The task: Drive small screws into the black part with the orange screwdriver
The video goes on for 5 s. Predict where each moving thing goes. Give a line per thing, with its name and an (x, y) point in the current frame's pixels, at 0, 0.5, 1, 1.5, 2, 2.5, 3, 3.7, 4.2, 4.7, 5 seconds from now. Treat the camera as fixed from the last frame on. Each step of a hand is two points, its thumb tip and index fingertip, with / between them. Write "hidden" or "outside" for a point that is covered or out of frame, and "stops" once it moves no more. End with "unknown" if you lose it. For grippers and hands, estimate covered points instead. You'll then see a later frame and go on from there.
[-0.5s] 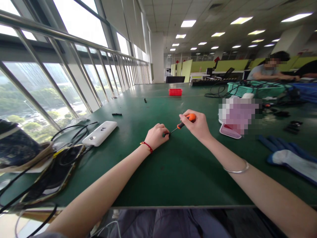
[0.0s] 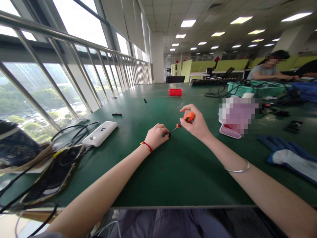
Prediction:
orange screwdriver: (184, 122) (183, 119) (185, 120) (180, 127) (179, 126) (183, 123) (186, 125) (184, 127) (183, 128) (173, 135) (174, 135)
small black part: (166, 134) (166, 134) (167, 132) (169, 130) (168, 129) (168, 132) (161, 130) (123, 128) stops
left hand: (167, 135)/(169, 135) (167, 135)/(168, 135) (167, 132)/(170, 132) (170, 131)/(172, 131) (170, 130)/(171, 129) (168, 129)/(168, 129) (161, 132)/(162, 132) (125, 125)/(122, 125) (124, 125)/(119, 125) stops
right hand: (180, 120)/(181, 115) (179, 123)/(179, 115) (179, 121)/(179, 123) (173, 128)/(174, 129) (175, 130)/(173, 127) (178, 126)/(177, 125) (182, 127)/(181, 127) (181, 130)/(180, 130) (181, 131)/(180, 130) (171, 140)/(170, 138) (172, 139)/(170, 137)

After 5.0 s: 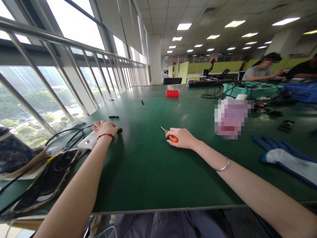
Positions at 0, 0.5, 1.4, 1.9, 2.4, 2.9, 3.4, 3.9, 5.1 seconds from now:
orange screwdriver: (171, 137) (170, 137) (185, 119) (184, 120) stops
small black part: (119, 131) (136, 133) (169, 137) (169, 137) (169, 137) (166, 136) stops
left hand: (121, 127)/(116, 129) (120, 129)/(119, 128) (169, 137)/(168, 138) stops
right hand: (169, 141)/(167, 139) (168, 142)/(167, 139) (183, 112)/(188, 115) (182, 114)/(186, 116) (184, 112)/(190, 117) (181, 114)/(184, 117) (183, 114)/(183, 114) (182, 114)/(182, 116) (180, 116)/(180, 118)

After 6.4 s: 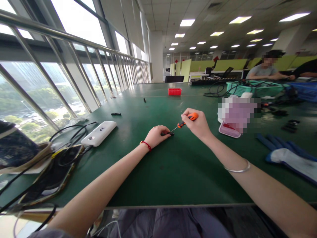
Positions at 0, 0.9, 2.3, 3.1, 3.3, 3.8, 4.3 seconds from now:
orange screwdriver: (186, 122) (185, 122) (182, 122) (182, 123) (182, 122) (187, 115) (176, 128)
right hand: (182, 116)/(186, 122) (179, 116)/(181, 116) (175, 122)/(179, 114) (175, 120)/(179, 113) (177, 120)/(178, 113) (179, 117)/(179, 119) (172, 132)/(171, 130)

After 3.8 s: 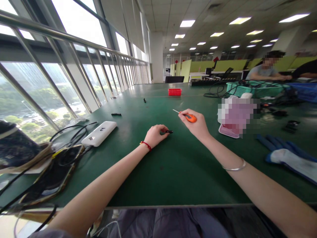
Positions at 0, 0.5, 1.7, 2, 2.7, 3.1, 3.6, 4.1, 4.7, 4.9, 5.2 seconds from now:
orange screwdriver: (187, 116) (176, 129) (175, 130) (174, 131) (177, 130) (176, 129) (183, 125) (181, 127) stops
small black part: (167, 132) (167, 129) (169, 132) (169, 133) (170, 133) (170, 134) (169, 135) (125, 123) (126, 127) stops
left hand: (168, 134)/(168, 133) (169, 132)/(169, 131) (167, 134)/(168, 133) (167, 132)/(167, 133) (169, 131)/(170, 130) (168, 131)/(168, 131) (169, 137)/(169, 137) (128, 124)/(126, 124) (126, 124)/(122, 126) stops
right hand: (180, 117)/(180, 119) (172, 132)/(171, 130) (172, 134)/(170, 132) (171, 135)/(171, 133) (173, 132)/(171, 131) (173, 132)/(171, 130) (180, 127)/(179, 127) (178, 129)/(177, 130) stops

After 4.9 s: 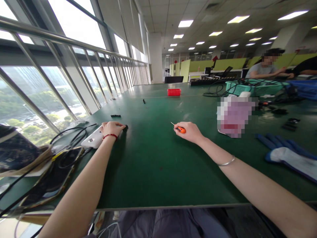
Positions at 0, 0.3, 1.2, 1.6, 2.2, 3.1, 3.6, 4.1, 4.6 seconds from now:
orange screwdriver: (179, 128) (179, 129) (179, 128) (189, 116) (189, 123) (187, 122) (185, 121) (187, 125) (185, 125)
small black part: (125, 128) (125, 127) (125, 127) (147, 123) (166, 132) stops
left hand: (126, 126)/(122, 127) (126, 127)/(122, 127) (125, 127)/(124, 128) (147, 127)/(148, 123) (167, 134)/(169, 133) stops
right hand: (176, 131)/(175, 131) (176, 131)/(174, 131) (176, 131)/(174, 131) (184, 117)/(187, 116) (185, 120)/(188, 124) (184, 121)/(187, 120) (183, 122)/(185, 115) (182, 121)/(184, 117) (181, 121)/(182, 119)

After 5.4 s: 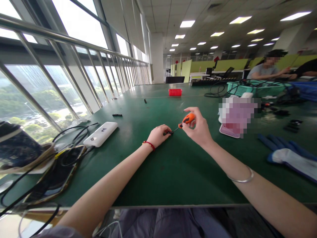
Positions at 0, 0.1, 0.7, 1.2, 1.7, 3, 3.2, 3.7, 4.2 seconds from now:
right hand: (181, 123)/(184, 114) (182, 122)/(185, 115) (186, 119)/(187, 115) (185, 118)/(187, 116) (184, 119)/(186, 118) (181, 124)/(184, 116) (180, 122)/(182, 122) (180, 125)/(181, 118) (180, 125)/(182, 116)

